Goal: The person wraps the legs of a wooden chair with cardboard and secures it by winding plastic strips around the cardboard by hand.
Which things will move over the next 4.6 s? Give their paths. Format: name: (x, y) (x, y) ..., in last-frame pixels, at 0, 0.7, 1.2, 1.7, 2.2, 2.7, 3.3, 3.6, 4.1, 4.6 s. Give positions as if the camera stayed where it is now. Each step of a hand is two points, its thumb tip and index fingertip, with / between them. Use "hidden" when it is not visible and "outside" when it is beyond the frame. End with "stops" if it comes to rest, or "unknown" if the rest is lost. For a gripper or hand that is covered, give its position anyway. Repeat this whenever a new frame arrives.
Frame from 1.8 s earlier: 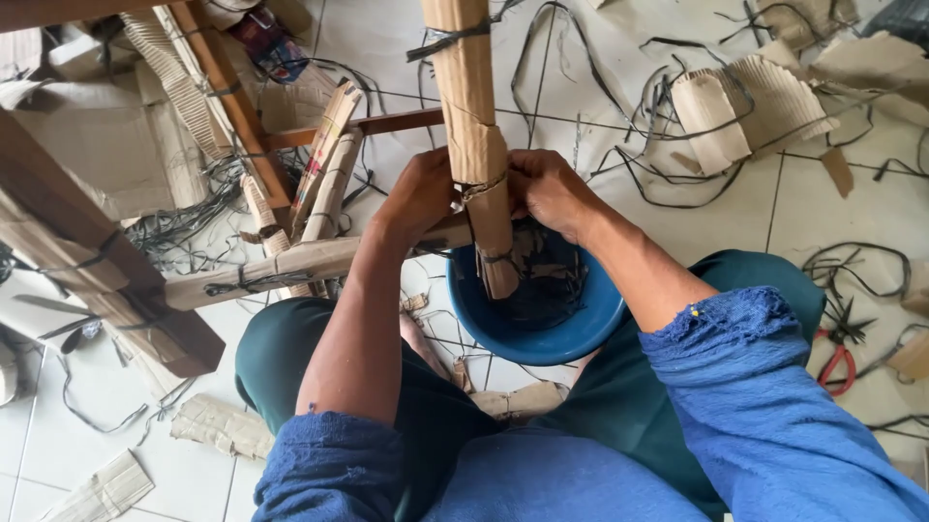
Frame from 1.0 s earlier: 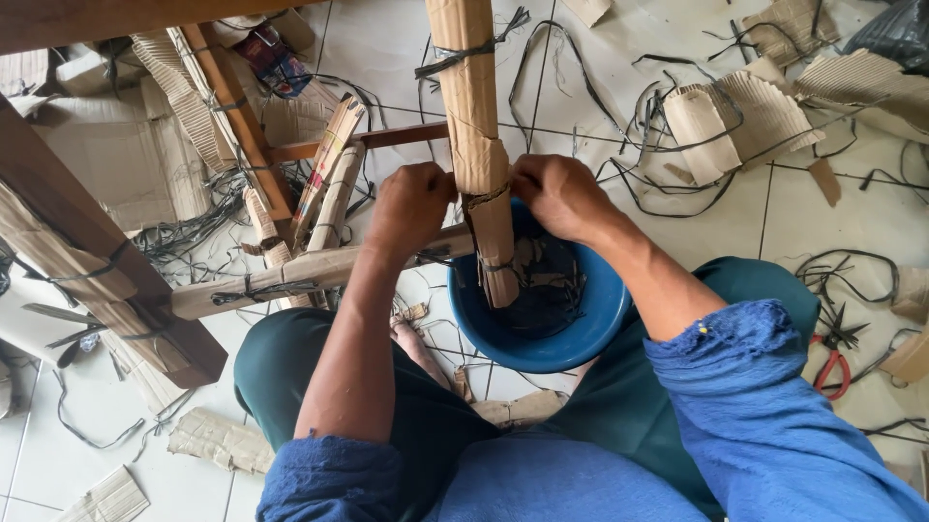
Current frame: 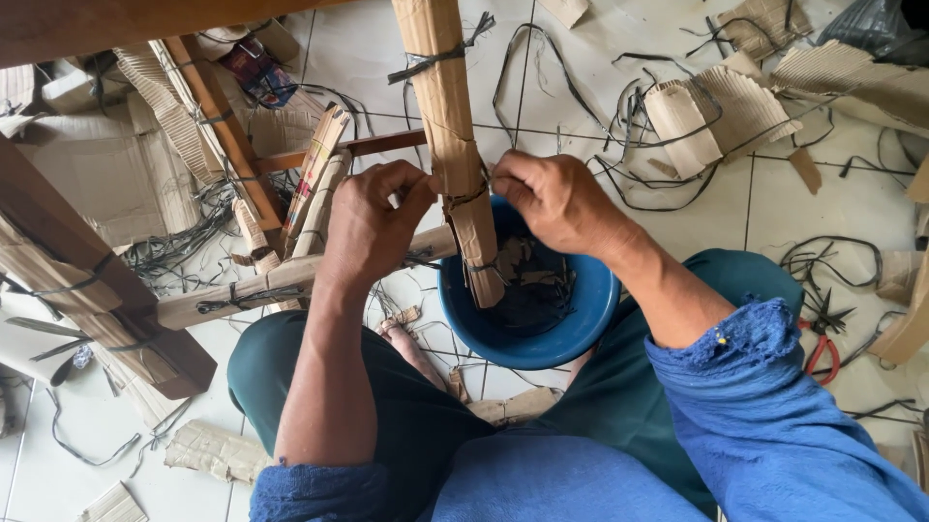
black plastic strip: (466, 193) (464, 190) (465, 177) (458, 174) (438, 166) (437, 166) (454, 190) (456, 183) (456, 175) (460, 171)
left hand: (436, 180)/(429, 203) (464, 195)/(466, 172) (468, 177)/(462, 182) (454, 160)/(457, 161) (444, 156)/(426, 140) (434, 162)/(419, 139) (456, 210)/(447, 194) (459, 186)/(452, 187) (430, 191)/(435, 202) (428, 162)/(458, 186)
right hand: (497, 184)/(500, 198) (466, 189)/(472, 196) (476, 159)/(467, 117) (474, 169)/(476, 183) (451, 181)/(437, 167) (452, 184)/(448, 182) (463, 174)/(462, 179) (462, 168)/(458, 172) (489, 158)/(496, 174) (492, 151)/(498, 187)

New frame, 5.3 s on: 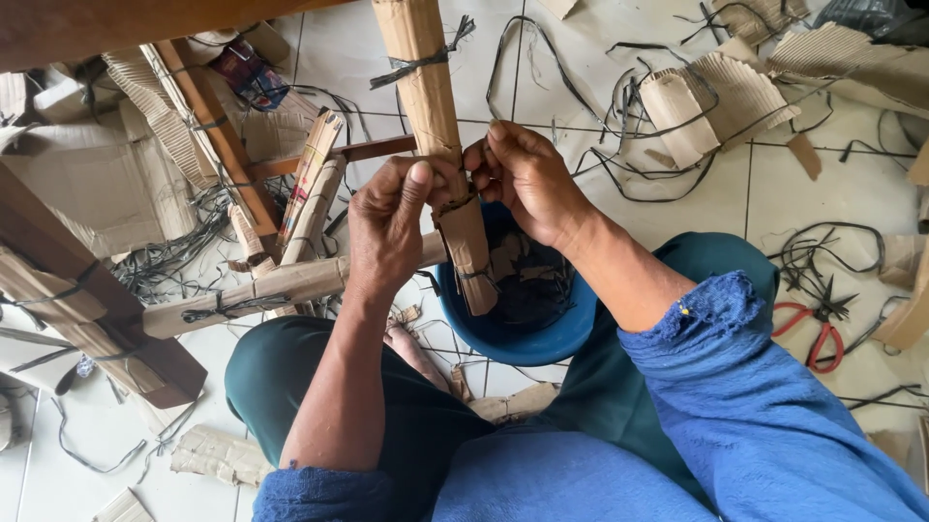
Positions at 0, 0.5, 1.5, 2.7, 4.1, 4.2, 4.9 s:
black plastic strip: (463, 173) (459, 167) (463, 172) (452, 166) (443, 161) (447, 160) (449, 166)
left hand: (424, 162)/(445, 186) (470, 184)/(464, 175) (455, 179)/(451, 173) (448, 164)/(456, 175) (442, 164)/(449, 183) stops
right hand: (490, 122)/(490, 155) (464, 165)/(482, 191) (478, 156)/(471, 157) (452, 166)/(452, 168) (449, 161)/(438, 147) (454, 162)/(448, 157) (462, 157)/(481, 191)

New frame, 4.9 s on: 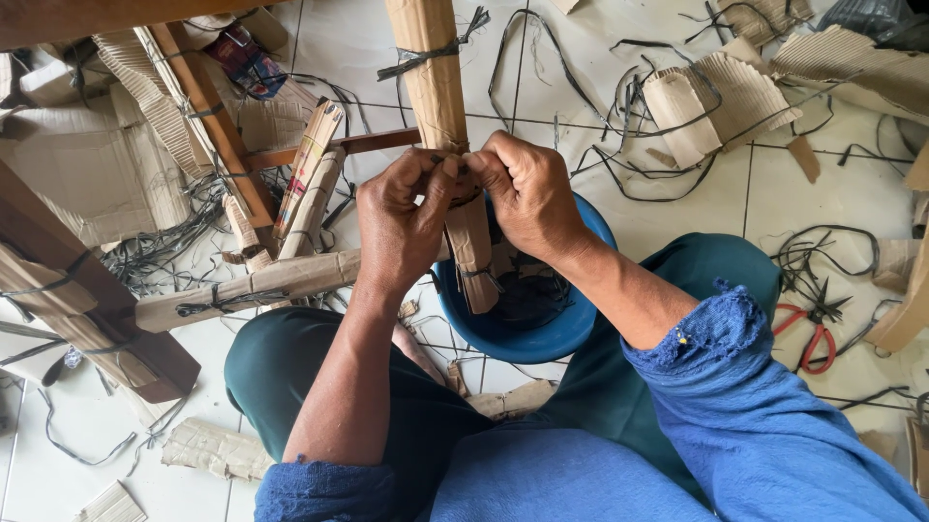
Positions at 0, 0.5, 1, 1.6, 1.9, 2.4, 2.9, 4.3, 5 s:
left hand: (446, 158)/(455, 174) (447, 157)/(457, 169) (442, 148)/(452, 165) (439, 144)/(444, 164) (433, 143)/(439, 165) (448, 186)/(412, 118) (448, 185)/(414, 128) (445, 173)/(445, 178) (455, 169)/(465, 174)
right hand: (471, 150)/(489, 185) (469, 157)/(473, 169) (470, 156)/(478, 171) (470, 165)/(459, 160) (450, 176)/(443, 159) (464, 168)/(453, 166) (460, 170)/(452, 169) (466, 151)/(460, 166) (460, 151)/(459, 166)

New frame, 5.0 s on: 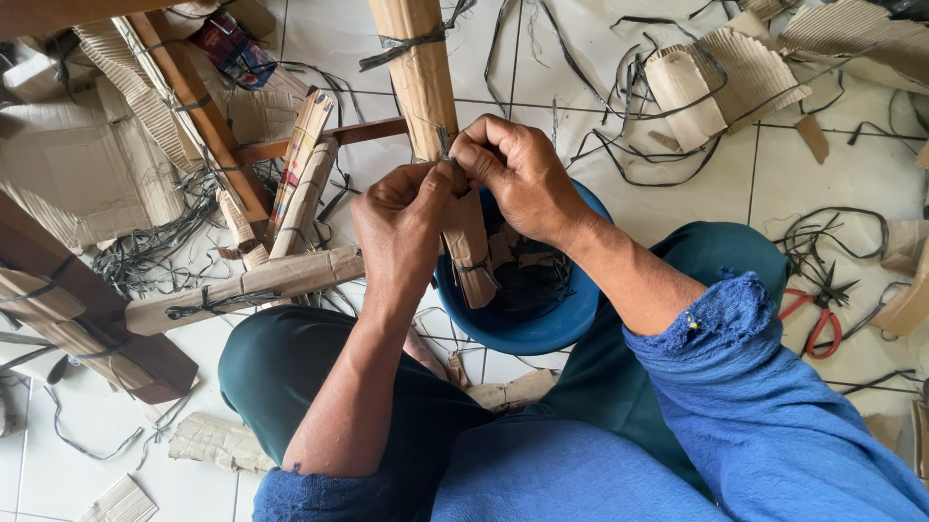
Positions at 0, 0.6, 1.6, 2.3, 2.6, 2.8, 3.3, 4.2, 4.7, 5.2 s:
blue plastic bucket: (523, 265) (523, 265) (523, 265) (523, 265) (523, 265) (523, 265) (523, 265) (523, 265) (592, 213) (618, 196)
left hand: (447, 165)/(459, 169) (435, 172)/(446, 169) (394, 175)/(403, 174) (465, 221)/(440, 194) (473, 224)/(406, 170) (486, 226)/(424, 176) (469, 215)/(439, 189) (141, 260)/(95, 258) (81, 292)/(11, 297) (84, 297)/(46, 306)
right hand: (453, 145)/(452, 160) (456, 144)/(457, 157) (503, 124)/(482, 133) (474, 242)/(450, 211) (436, 254)/(448, 184) (447, 254)/(457, 176) (439, 229)/(444, 207) (551, 193)/(570, 152) (676, 182)/(684, 196) (580, 160)/(571, 132)

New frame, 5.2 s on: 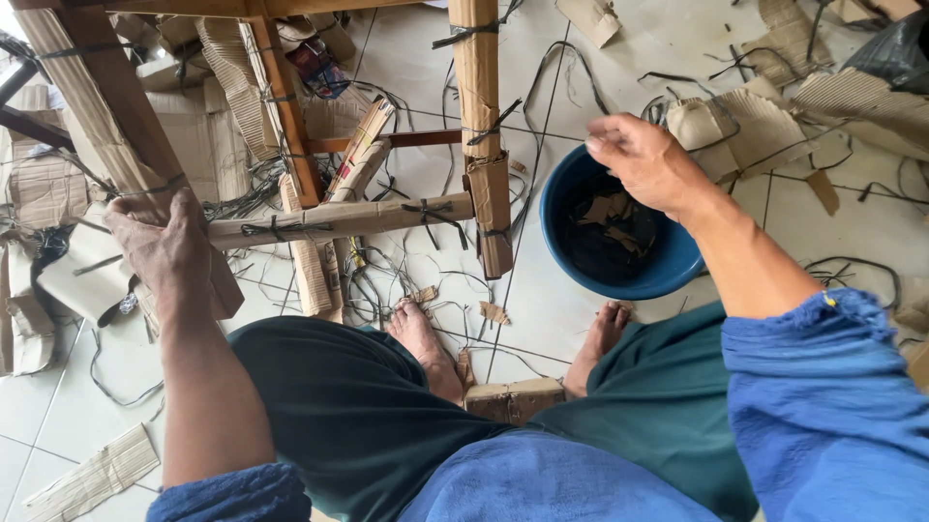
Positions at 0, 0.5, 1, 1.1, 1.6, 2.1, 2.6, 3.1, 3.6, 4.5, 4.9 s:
wooden chair partly wrapped in cardboard: (298, 151) (298, 151) (296, 158) (296, 156) (306, 163) (311, 160) (304, 151) (306, 143) (307, 148) (313, 167) (310, 170)
left hand: (180, 201)/(150, 203) (183, 226)/(128, 200) (170, 188)/(104, 192) (167, 194)/(106, 193) (186, 200)/(158, 217) (155, 196)/(140, 221) (187, 169)/(154, 158) (376, 175)/(315, 142) (357, 144)/(328, 192) (389, 205)/(353, 237) (379, 201)/(347, 234)
right hand: (589, 145)/(585, 129) (496, 111)/(506, 94) (445, 115)/(452, 113) (445, 121)/(449, 116) (468, 124)/(472, 116) (444, 103)/(444, 89) (333, 45)/(343, 43) (307, 32)/(330, 33) (437, 103)/(481, 105) (457, 148)/(494, 107) (459, 149)/(494, 108)

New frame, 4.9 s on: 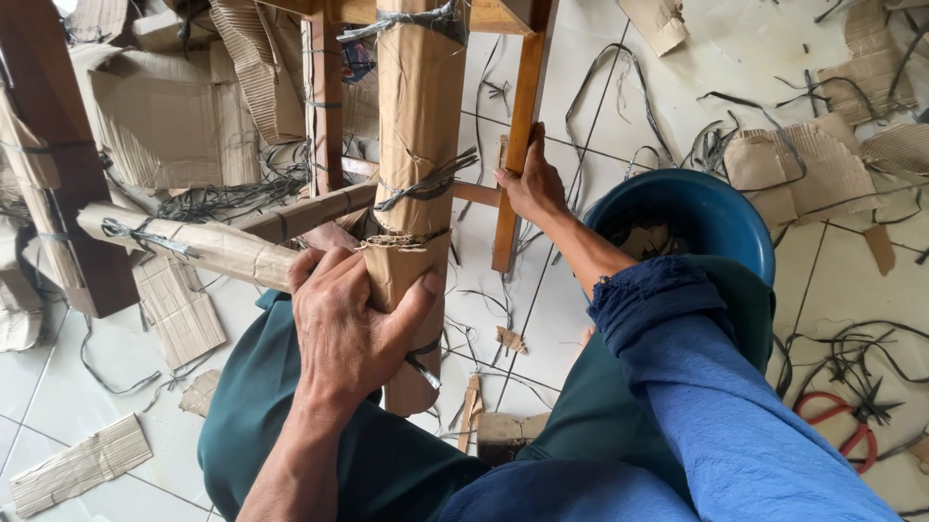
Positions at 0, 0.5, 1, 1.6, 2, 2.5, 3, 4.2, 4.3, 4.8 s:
wooden chair partly wrapped in cardboard: (328, 165) (317, 156) (311, 163) (320, 161) (327, 177) (352, 176) (369, 173) (378, 175) (382, 175) (404, 177)
left hand: (428, 277)/(387, 312) (407, 273)/(366, 316) (414, 241)/(368, 288) (276, 175)/(261, 232) (246, 149)/(193, 232) (149, 110)/(127, 217) (99, 90)/(148, 84) (124, 131)/(133, 165) (131, 135)/(140, 162) (167, 155)/(183, 164)
right hand: (500, 168)/(543, 124) (484, 147)/(524, 90) (488, 145)/(527, 89) (480, 147)/(502, 128) (503, 157)/(523, 133) (533, 141)/(545, 118) (551, 146)/(586, 93) (573, 134)/(609, 72) (570, 134)/(604, 74) (566, 132)/(603, 67)

